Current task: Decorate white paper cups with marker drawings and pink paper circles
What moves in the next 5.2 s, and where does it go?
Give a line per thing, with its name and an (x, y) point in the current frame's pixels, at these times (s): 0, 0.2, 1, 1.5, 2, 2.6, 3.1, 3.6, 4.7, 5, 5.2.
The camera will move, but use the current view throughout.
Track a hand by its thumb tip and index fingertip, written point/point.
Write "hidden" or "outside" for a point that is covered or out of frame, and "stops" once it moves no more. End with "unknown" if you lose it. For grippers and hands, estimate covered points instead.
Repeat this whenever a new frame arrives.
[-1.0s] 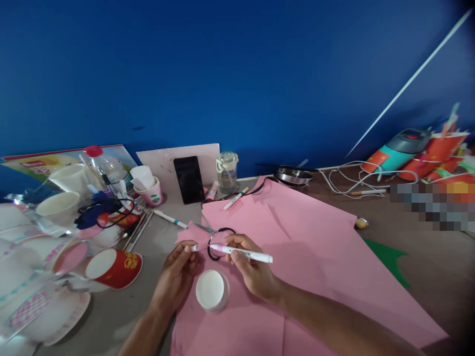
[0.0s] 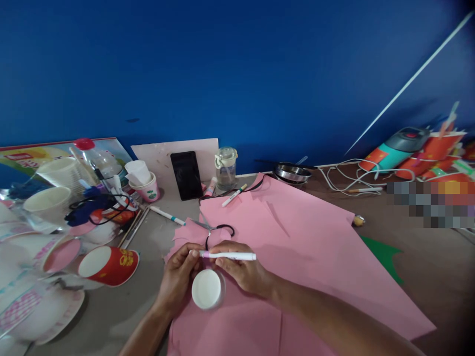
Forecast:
white paper cup with marker drawings: (208, 289) (208, 289) (208, 289) (208, 289) (208, 289) (208, 295) (208, 291) (206, 290) (204, 266) (210, 267) (209, 267)
white marker with pink tip: (231, 256) (233, 255) (238, 235) (223, 244) stops
small white marker cap: (203, 254) (203, 255) (234, 221) (226, 210) stops
pink and white glue stick: (211, 187) (211, 187) (211, 187) (211, 187) (211, 187) (211, 187) (211, 187) (211, 186) (229, 198) (224, 215) (222, 219)
left hand: (202, 248)/(203, 253) (203, 250)/(204, 256) (180, 270)/(204, 239) (191, 294)/(210, 237) (190, 324)/(216, 250) (199, 330)/(222, 277) (199, 320)/(217, 277) (199, 319)/(216, 278) (201, 280)/(211, 247) (216, 284)/(217, 249) (215, 285)/(216, 249)
right hand: (217, 259)/(209, 258) (218, 259)/(208, 258) (239, 233)/(229, 216) (248, 222)/(240, 207) (246, 220)/(241, 207) (219, 244)/(210, 235) (219, 222)/(213, 215) (208, 197)/(208, 190) (237, 196)/(235, 193) (230, 208)/(225, 209) (230, 210)/(223, 212)

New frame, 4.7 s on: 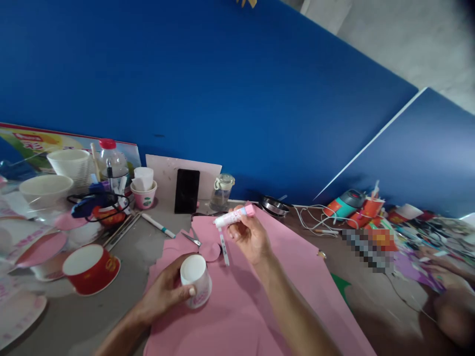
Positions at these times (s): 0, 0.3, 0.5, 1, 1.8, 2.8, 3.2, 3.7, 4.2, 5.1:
white paper cup with marker drawings: (195, 279) (200, 281) (200, 281) (202, 286) (202, 290) (198, 295) (196, 297) (203, 288) (203, 287) (197, 287)
pink and white glue stick: (234, 216) (226, 230) (226, 232) (218, 252) (208, 265) (197, 284) (201, 271) (216, 255) (224, 259) (211, 296)
left hand: (197, 288)/(203, 262) (208, 296)/(207, 265) (207, 296)/(207, 265) (210, 307)/(212, 276) (210, 309)/(213, 271) (202, 302)/(209, 289) (203, 304)/(210, 289) (209, 311)/(213, 275) (212, 311)/(213, 274) (211, 304)/(215, 284)
right hand: (242, 215)/(238, 213) (234, 224)/(227, 225) (235, 225)/(226, 227) (226, 245)/(218, 246) (203, 258)/(205, 262) (180, 295)/(188, 282) (187, 275)/(193, 272) (203, 258)/(212, 260) (207, 266)/(211, 259) (195, 310)/(203, 303)

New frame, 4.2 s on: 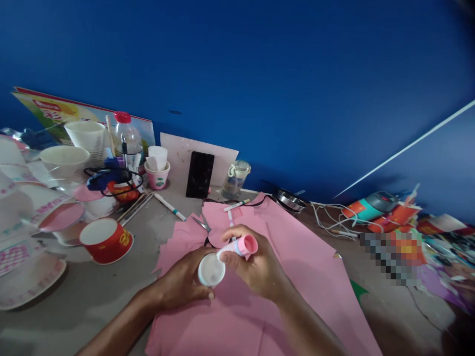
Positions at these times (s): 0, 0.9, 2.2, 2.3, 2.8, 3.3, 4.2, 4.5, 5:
pink and white glue stick: (238, 248) (222, 283) (215, 274) (216, 270) (229, 255) (224, 263) (234, 248) (217, 268) (232, 252)
left hand: (220, 296)/(222, 259) (220, 289)/(224, 270) (215, 284)/(228, 263) (214, 286)/(226, 261) (221, 297)/(226, 256) (218, 292)/(222, 260) (216, 294)/(221, 261) (210, 287)/(221, 264) (221, 297)/(225, 257)
right hand: (219, 253)/(224, 247) (204, 295)/(213, 289) (199, 293)/(205, 276) (201, 284)/(205, 270) (220, 267)/(223, 258) (210, 276)/(211, 259) (223, 263)/(222, 250) (206, 281)/(205, 267) (222, 265)/(224, 258)

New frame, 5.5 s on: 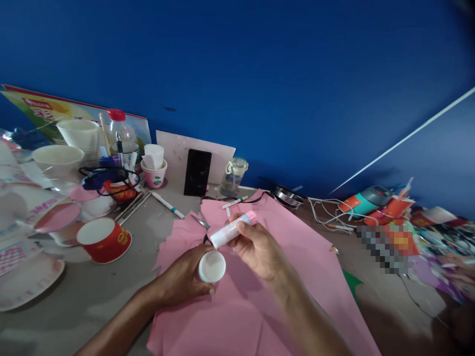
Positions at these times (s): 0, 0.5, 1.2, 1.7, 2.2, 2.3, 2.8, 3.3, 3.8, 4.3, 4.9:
pink and white glue stick: (233, 229) (231, 214) (236, 216) (233, 210) (227, 211) (228, 205) (215, 184) (209, 186) (217, 188) stops
right hand: (236, 224)/(235, 221) (244, 207)/(243, 211) (241, 208)/(240, 211) (236, 206)/(232, 211) (224, 215)/(224, 207) (224, 209)/(225, 204) (215, 188)/(216, 188) (210, 191)/(212, 191) (235, 212)/(229, 213) (232, 225)/(223, 224) (222, 232)/(216, 231)

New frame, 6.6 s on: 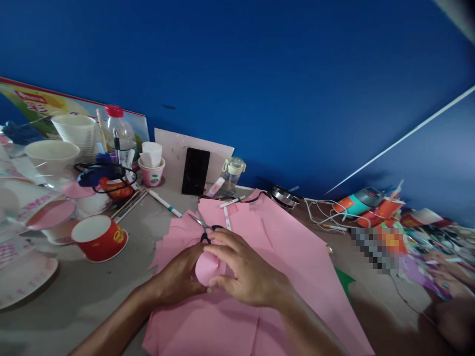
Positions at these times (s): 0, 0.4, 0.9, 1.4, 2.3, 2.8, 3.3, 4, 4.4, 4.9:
white paper cup with marker drawings: (209, 271) (205, 272) (205, 271) (203, 272) (203, 260) (190, 241) (194, 241) (206, 229) (204, 235) (192, 249)
pink paper circle: (209, 267) (206, 268) (205, 267) (204, 268) (203, 256) (188, 234) (194, 228) (211, 210) (206, 214) (189, 224)
left hand: (212, 284)/(221, 250) (215, 284)/(221, 249) (211, 283)/(220, 246) (215, 281)/(221, 247) (211, 273)/(209, 239) (200, 247)/(193, 226) (196, 253)/(198, 237) (190, 246)/(189, 221) (166, 226)/(184, 217) (171, 221)/(186, 215)
right hand: (208, 281)/(200, 250) (203, 281)/(192, 251) (204, 280)/(193, 246) (196, 286)/(191, 257) (209, 263)/(214, 218) (202, 257)/(200, 232) unknown

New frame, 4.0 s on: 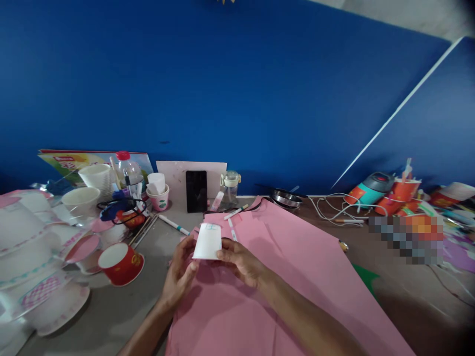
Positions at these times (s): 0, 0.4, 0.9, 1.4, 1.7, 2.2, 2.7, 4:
white paper cup with marker drawings: (208, 242) (206, 248) (198, 263) (198, 265) (197, 266) (197, 267) (198, 265) (199, 261)
pink paper circle: (211, 224) (206, 229) (193, 241) (193, 242) (193, 243) (193, 243) (193, 242) (196, 240)
left hand: (195, 260)/(194, 238) (172, 245)/(189, 234) (176, 239)/(191, 232) (189, 248)/(194, 237) (196, 251)/(197, 238) (196, 251)/(197, 240) (193, 249)/(196, 240) (182, 245)/(186, 232)
right hand: (215, 254)/(208, 245) (216, 257)/(208, 252) (207, 272)/(197, 268) (205, 272)/(197, 269) (206, 273)/(198, 269) (205, 272)/(198, 271) (205, 269)/(200, 267) (207, 269)/(201, 263)

